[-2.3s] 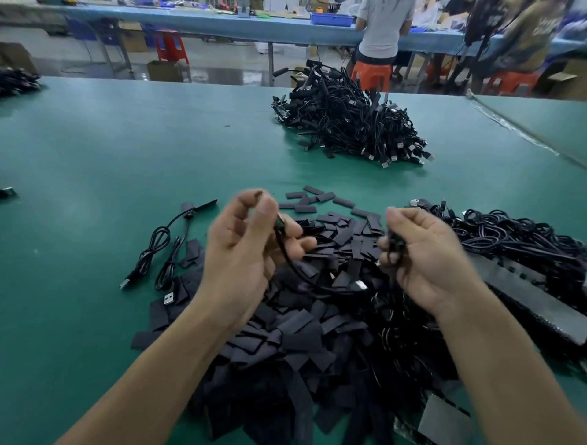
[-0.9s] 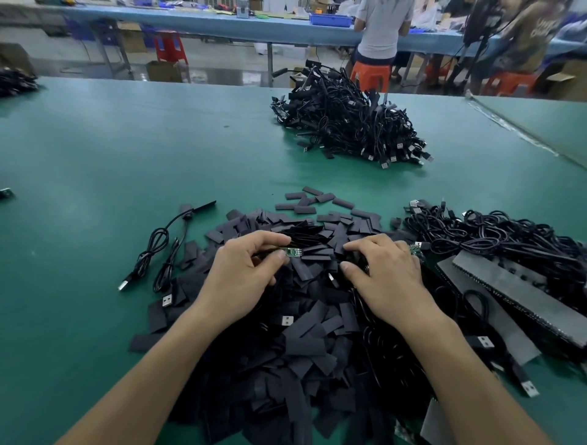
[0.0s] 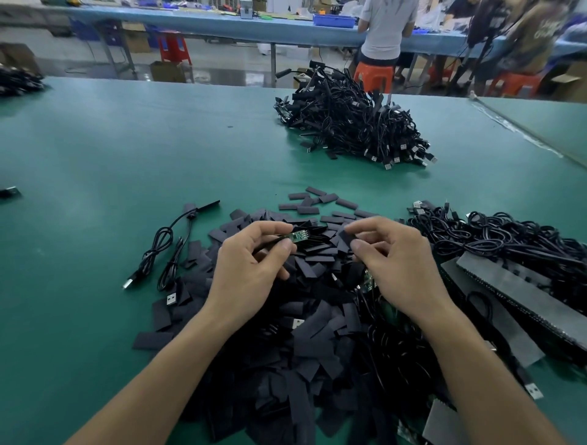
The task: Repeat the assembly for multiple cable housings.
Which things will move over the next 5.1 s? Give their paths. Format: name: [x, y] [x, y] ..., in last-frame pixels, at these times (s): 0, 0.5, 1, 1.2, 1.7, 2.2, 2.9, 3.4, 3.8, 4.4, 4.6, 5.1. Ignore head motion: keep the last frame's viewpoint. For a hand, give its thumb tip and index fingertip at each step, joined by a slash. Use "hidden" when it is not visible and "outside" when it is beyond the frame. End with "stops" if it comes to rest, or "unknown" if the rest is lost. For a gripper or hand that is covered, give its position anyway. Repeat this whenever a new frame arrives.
black USB cable with green circuit board: [286, 238] [294, 241] [294, 243] [294, 244] [288, 247] [292, 248] [296, 251] [296, 256] [307, 259] [313, 264] [311, 257] [287, 260]
flat black sleeve: [347, 239] [325, 253] [326, 251] [326, 254] [364, 247] hidden hidden hidden hidden hidden hidden hidden
flat black sleeve: hidden hidden hidden hidden hidden [340, 248] [319, 251] [321, 258] [333, 259] hidden hidden hidden
flat black sleeve: hidden hidden hidden hidden hidden hidden hidden hidden hidden [348, 234] [343, 232] [316, 261]
left hand: [286, 241]/[292, 231] [306, 247]/[305, 233] [305, 249]/[305, 235] [306, 251]/[305, 235] [292, 253]/[292, 241] [286, 249]/[294, 245] [298, 246]/[306, 258] [297, 248]/[306, 261] [309, 260]/[310, 265] [312, 287]/[314, 270] [312, 269]/[312, 263] [304, 248]/[309, 258]
right hand: [353, 245]/[343, 232] [311, 265]/[312, 245] [313, 261]/[315, 238] [314, 263]/[314, 240] [351, 247]/[350, 234] [340, 249]/[340, 243] [308, 258]/[306, 244] [303, 266]/[300, 241] [329, 254]/[331, 262] [341, 238]/[344, 226] [347, 236]/[351, 233] [300, 276]/[293, 253]

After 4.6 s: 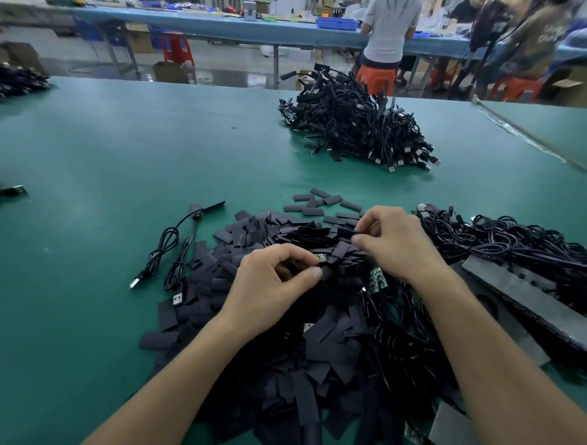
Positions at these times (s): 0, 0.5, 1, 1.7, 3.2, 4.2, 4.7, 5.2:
black USB cable with green circuit board: [317, 259] [295, 261] [305, 248] [310, 257] [307, 261] stops
flat black sleeve: [349, 234] [323, 263] [352, 245] [349, 258] [335, 263] [338, 262] [335, 264] [326, 254]
left hand: [319, 271]/[318, 265] [311, 250]/[316, 260] [304, 255]/[309, 242] [303, 259]/[307, 253] [306, 259]/[314, 263] [306, 261]/[316, 267] [307, 263]/[318, 267] [307, 260]/[312, 269]
right hand: [353, 238]/[356, 235] [306, 277]/[300, 255] [333, 254]/[335, 232] [333, 270]/[331, 250] [318, 272]/[314, 247] [320, 273]/[320, 252] [318, 273]/[316, 253] [319, 265]/[320, 227]

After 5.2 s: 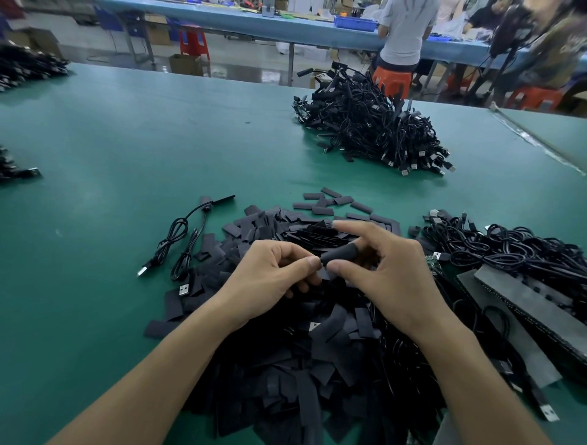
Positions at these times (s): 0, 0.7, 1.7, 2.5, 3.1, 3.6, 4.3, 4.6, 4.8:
black USB cable with green circuit board: [319, 261] [315, 253] [196, 210] [184, 232] stops
black USB cable with green circuit board: hidden hidden [385, 275] [337, 246] [333, 258] [245, 170] [261, 203] [287, 234] [294, 233]
bunch of black cables joined by circuit boards: [399, 356] [399, 356] [406, 341] [395, 331] [375, 328] [412, 359] stops
flat black sleeve: [339, 254] [332, 244] [215, 189] [220, 193] stops
flat black sleeve: hidden hidden hidden hidden hidden hidden [364, 268] [361, 263] [367, 252]
left hand: [316, 259]/[321, 269] [312, 253]/[316, 261] [208, 215]/[186, 202] [347, 252]/[334, 262] [341, 257]/[334, 264] [241, 161]/[256, 169] [254, 199]/[262, 201] [283, 231]/[291, 228] [289, 237]/[298, 224]
right hand: [329, 265]/[331, 226] [338, 246]/[346, 237] [374, 279]/[381, 262] [348, 240]/[340, 245] [337, 245]/[329, 254] [414, 260]/[402, 244] [352, 270]/[353, 256] [356, 259]/[352, 261] [372, 242]/[366, 249]

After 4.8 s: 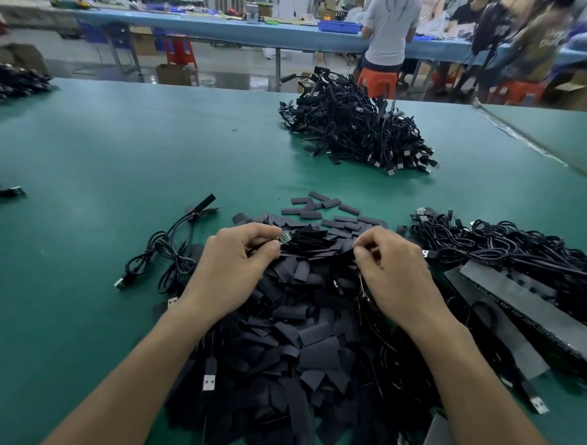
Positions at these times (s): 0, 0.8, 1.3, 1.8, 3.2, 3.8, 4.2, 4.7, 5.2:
black USB cable with green circuit board: [280, 239] [292, 259] [298, 260] [301, 261] [308, 258] [307, 266] [303, 263] [302, 262] [304, 268]
flat black sleeve: [353, 254] [323, 260] [333, 263] [332, 263] [346, 257] [344, 267] [338, 264] [331, 264] [332, 266]
left hand: [275, 243]/[284, 230] [303, 251]/[309, 265] [308, 253]/[317, 269] [314, 257]/[318, 267] [297, 258]/[309, 254] [298, 262]/[310, 259] [308, 264]/[302, 259] [297, 258]/[302, 274] [299, 265]/[304, 276]
right hand: [358, 244]/[352, 251] [304, 275]/[299, 249] [306, 274]/[304, 251] [306, 276]/[307, 249] [330, 269]/[331, 248] [323, 283]/[324, 260] [313, 278]/[315, 255] stops

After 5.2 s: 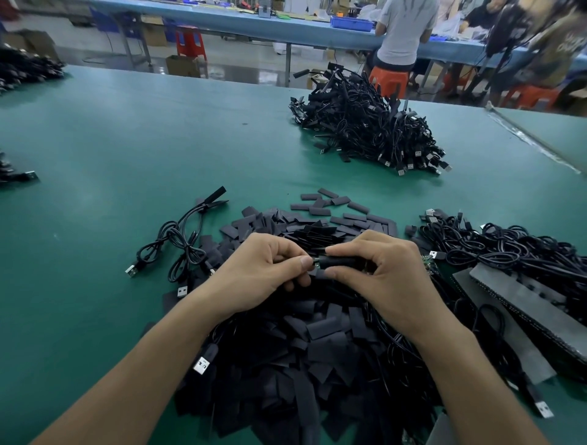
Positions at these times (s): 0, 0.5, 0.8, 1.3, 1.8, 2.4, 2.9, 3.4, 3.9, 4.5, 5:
black USB cable with green circuit board: [314, 263] [311, 263] [310, 266] [311, 269] [311, 269] [307, 255] [307, 251] [265, 198] [191, 216] [189, 242] [189, 242]
black USB cable with green circuit board: hidden hidden hidden hidden hidden hidden hidden hidden [373, 276] [341, 237] [267, 177]
flat black sleeve: [342, 262] [343, 264] [342, 266] [341, 268] [341, 268] [326, 247] [324, 243] [292, 180] [209, 190] stops
left hand: [309, 260]/[314, 270] [309, 260]/[311, 273] [307, 262]/[309, 275] [308, 266]/[310, 278] [311, 267]/[314, 277] [303, 255]/[309, 264] [306, 251]/[310, 260] [264, 204]/[256, 224] [207, 213]/[189, 204] [344, 253]/[346, 244] [257, 182]/[272, 184]
right hand: [323, 272]/[325, 248] [321, 272]/[324, 252] [321, 275]/[322, 256] [320, 276]/[319, 257] [320, 278]/[321, 257] [332, 251]/[340, 233] [333, 244]/[340, 235] [372, 229]/[374, 225] [369, 279]/[366, 267] [338, 239]/[350, 228] [368, 255]/[360, 243]

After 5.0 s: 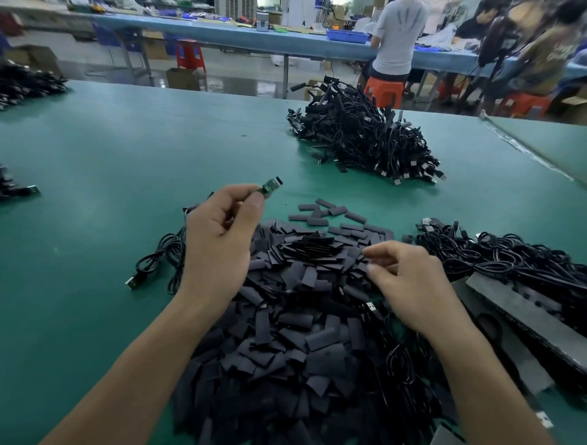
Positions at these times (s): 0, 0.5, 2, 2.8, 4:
black USB cable with green circuit board: [263, 192] [281, 256] [298, 260] [302, 258] [303, 260]
flat black sleeve: hidden [354, 291] [328, 268] [357, 266] [330, 264]
left hand: [254, 197]/[268, 199] [281, 248]/[278, 262] [308, 267]/[313, 261] [296, 256]/[303, 254] [312, 252]/[315, 262]
right hand: [365, 265]/[357, 254] [353, 299]/[347, 285] [314, 278]/[315, 255] [342, 272]/[345, 256] [316, 280]/[318, 253]

